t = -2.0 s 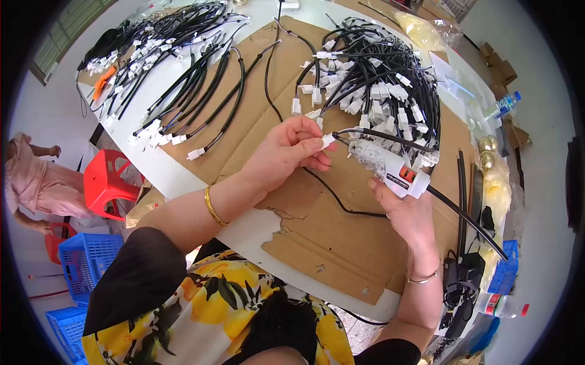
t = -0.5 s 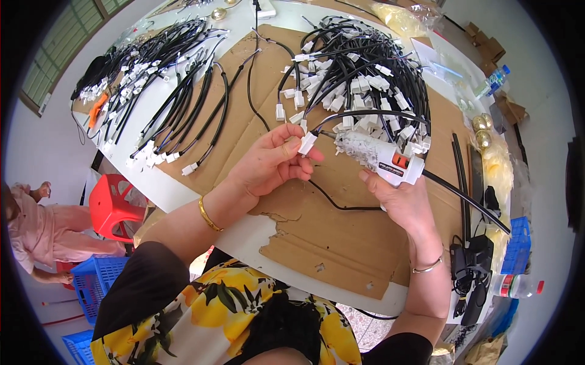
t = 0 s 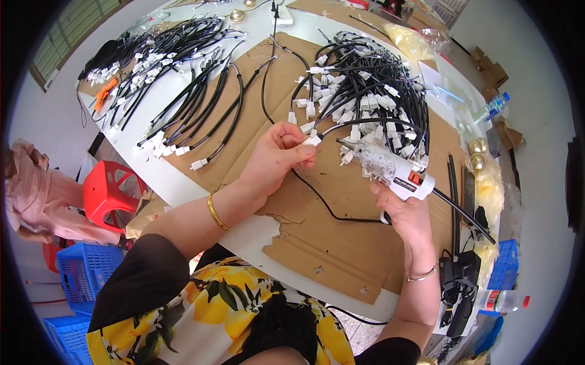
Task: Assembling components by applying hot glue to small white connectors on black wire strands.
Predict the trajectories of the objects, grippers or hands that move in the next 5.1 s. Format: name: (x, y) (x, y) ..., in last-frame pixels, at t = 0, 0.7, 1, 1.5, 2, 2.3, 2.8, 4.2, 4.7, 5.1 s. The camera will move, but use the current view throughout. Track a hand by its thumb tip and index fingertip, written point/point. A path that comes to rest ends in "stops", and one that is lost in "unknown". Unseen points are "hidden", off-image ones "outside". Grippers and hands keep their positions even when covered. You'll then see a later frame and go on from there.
white hot glue gun: (395, 172) (424, 207) (416, 215) (418, 214) (417, 214) (418, 215) (434, 222) (433, 215) stops
black wire with white connector: (367, 120) (359, 115) (369, 142) (376, 182) (375, 186) (379, 193) (486, 43) (262, 102) (254, 125) (244, 121)
left hand: (310, 147)/(303, 139) (311, 134)/(299, 120) (304, 156)/(293, 139) (317, 175)/(318, 163) (316, 178)/(320, 175) (320, 179)/(323, 182) outside (229, 157)/(219, 149) (207, 178)/(201, 167) (193, 170)/(189, 159)
right hand: (371, 188)/(377, 178) (398, 217)/(397, 213) (391, 225)/(389, 222) (395, 225)/(391, 223) (392, 225)/(389, 219) (393, 226)/(391, 219) (413, 241)/(407, 235) (412, 227)/(409, 227) stops

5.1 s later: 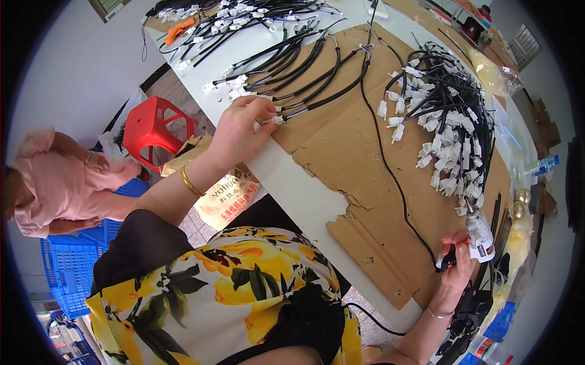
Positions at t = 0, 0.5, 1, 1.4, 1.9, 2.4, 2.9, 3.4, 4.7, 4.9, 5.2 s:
white hot glue gun: (479, 237) (476, 235) (474, 234) (468, 234) (466, 233) (464, 232) (463, 232) (463, 230) (471, 181) (465, 178) (461, 178)
black wire with white connector: hidden hidden hidden hidden hidden hidden hidden (444, 95) (451, 105) (448, 96) (450, 104)
left hand: (270, 123)/(271, 111) (270, 120)/(271, 109) (320, 93)/(312, 79) (350, 86)/(351, 76) (352, 76)/(349, 68) (412, 78)/(413, 73) (448, 77)/(444, 81) (449, 81)/(448, 88) (405, 128)/(415, 124) (403, 132)/(414, 125) (403, 140)/(414, 123)
right hand: (461, 244)/(455, 245) (458, 244)/(453, 243) (455, 245)/(450, 240) (448, 243)/(445, 233) (447, 242)/(442, 236) (445, 241)/(439, 237) (446, 239)/(443, 231) (443, 237)/(444, 226) (448, 190)/(451, 178) (441, 187)/(445, 179) (438, 187)/(444, 179)

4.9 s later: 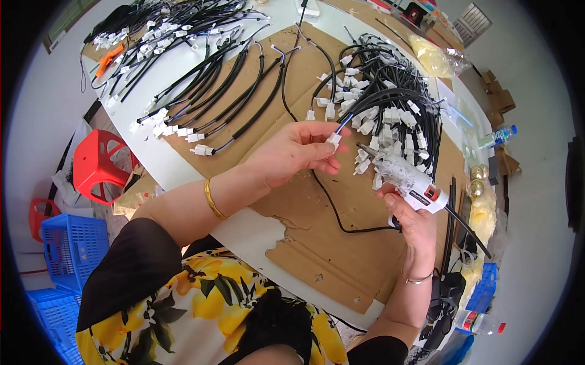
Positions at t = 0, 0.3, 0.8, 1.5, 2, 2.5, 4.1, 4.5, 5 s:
white hot glue gun: (410, 182) (405, 182) (398, 183) (397, 182) (398, 183) (398, 183) (391, 185) (391, 185) (389, 177)
black wire with white connector: (384, 99) (386, 106) (385, 106) (383, 106) (384, 111) (385, 112) (385, 126) (385, 129) (382, 118)
left hand: (334, 146)/(347, 135) (335, 154)/(347, 132) (334, 154)/(346, 133) (335, 158)/(346, 137) (336, 158)/(344, 134) (335, 159)/(344, 134) (329, 162)/(333, 135) (328, 159)/(330, 137) (322, 161)/(326, 144)

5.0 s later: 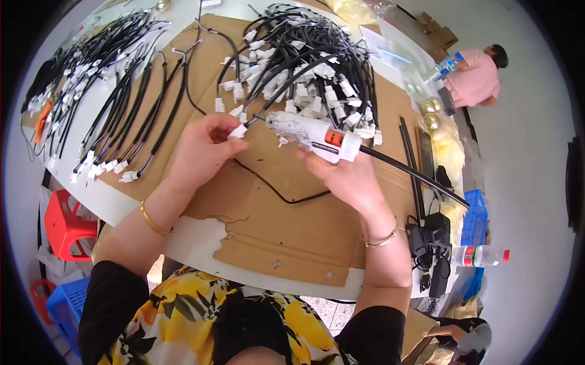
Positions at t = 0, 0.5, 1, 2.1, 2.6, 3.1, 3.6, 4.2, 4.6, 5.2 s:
white hot glue gun: (315, 138) (329, 135) (328, 135) (314, 140) (327, 133) (327, 137) (321, 140) (322, 140) stops
black wire with white connector: (292, 78) (275, 134) (315, 109) (316, 110) (314, 109) (314, 108) (310, 107) stops
left hand: (242, 144)/(241, 125) (242, 137)/(244, 129) (241, 131)/(246, 122) (234, 128)/(240, 120) (237, 139)/(243, 128) (239, 140)/(244, 128) (243, 133)/(245, 121) stops
right hand: (303, 155)/(308, 144) (309, 154)/(311, 142) (309, 154)/(312, 143) (305, 162)/(307, 149) (315, 156)/(316, 145) (311, 159)/(315, 147) (305, 160)/(308, 146) (308, 158)/(310, 149) stops

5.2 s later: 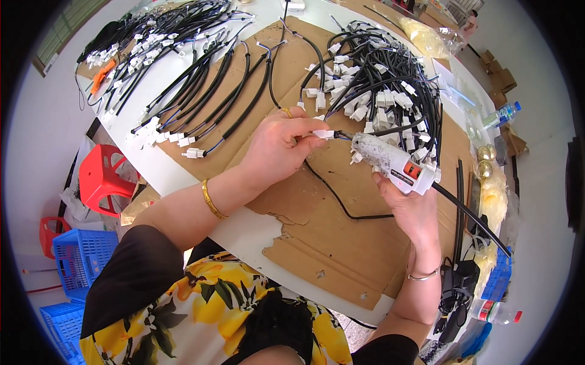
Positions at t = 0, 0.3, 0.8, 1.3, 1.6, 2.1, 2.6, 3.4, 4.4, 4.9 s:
white hot glue gun: (396, 164) (396, 164) (395, 162) (395, 162) (392, 163) (391, 163) (393, 163) (390, 164) (409, 159) (449, 158)
black wire with white connector: (387, 131) (385, 118) (386, 123) (382, 116) (382, 122) (382, 120) (380, 111) (378, 109) (387, 103) (408, 22)
left hand: (320, 141)/(324, 132) (321, 135)/(323, 127) (323, 140)/(320, 135) (322, 135)/(325, 134) (323, 139)/(326, 136) (322, 136)/(325, 134) (318, 129)/(328, 136) (316, 129)/(326, 146) (320, 127)/(322, 120) (299, 15)/(299, 15)
right hand: (380, 179)/(382, 169) (379, 178)/(382, 168) (378, 175)/(381, 167) (377, 177)/(381, 167) (376, 177)/(380, 168) (377, 178)/(380, 170) (378, 177)/(381, 170) (375, 179)/(380, 170) (387, 173)/(391, 161) (419, 166)/(422, 165)

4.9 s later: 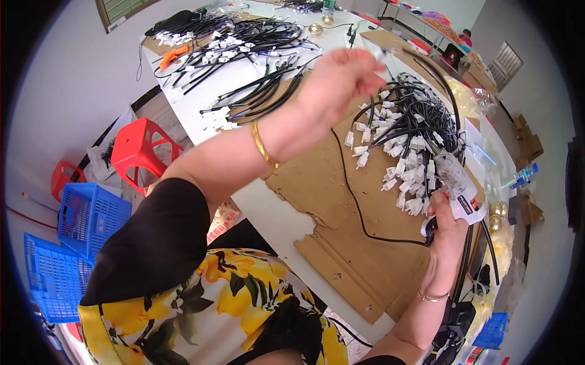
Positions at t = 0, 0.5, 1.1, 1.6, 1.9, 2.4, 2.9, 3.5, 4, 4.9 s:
white hot glue gun: (460, 189) (455, 185) (448, 183) (445, 184) (446, 186) (444, 187) (442, 187) (370, 163) (309, 130) (303, 121)
black wire with white connector: (308, 125) (308, 125) (308, 125) (308, 125) (308, 125) (308, 125) (308, 134) (321, 108) stops
black wire with white connector: (443, 80) (347, 22) (323, 104) (327, 131) (320, 135) (316, 134) (315, 137) (308, 144) (333, 111) (327, 105)
left hand: (370, 62)/(369, 61) outside/(255, 1) (272, 112)/(274, 120) (269, 153)/(268, 154) (262, 153)/(259, 150) (258, 160)/(254, 153) (249, 145)/(253, 137) (249, 165)/(259, 159) (248, 177)/(264, 163) (224, 136)/(234, 129)
right hand: (436, 192)/(438, 193) (433, 189)/(434, 190) (427, 189)/(428, 189) (424, 189)/(426, 189) (423, 190)/(427, 189) (422, 190)/(424, 190) (420, 192)/(424, 192) (349, 182)/(351, 171) (292, 146)/(292, 141) (288, 134)/(285, 134)

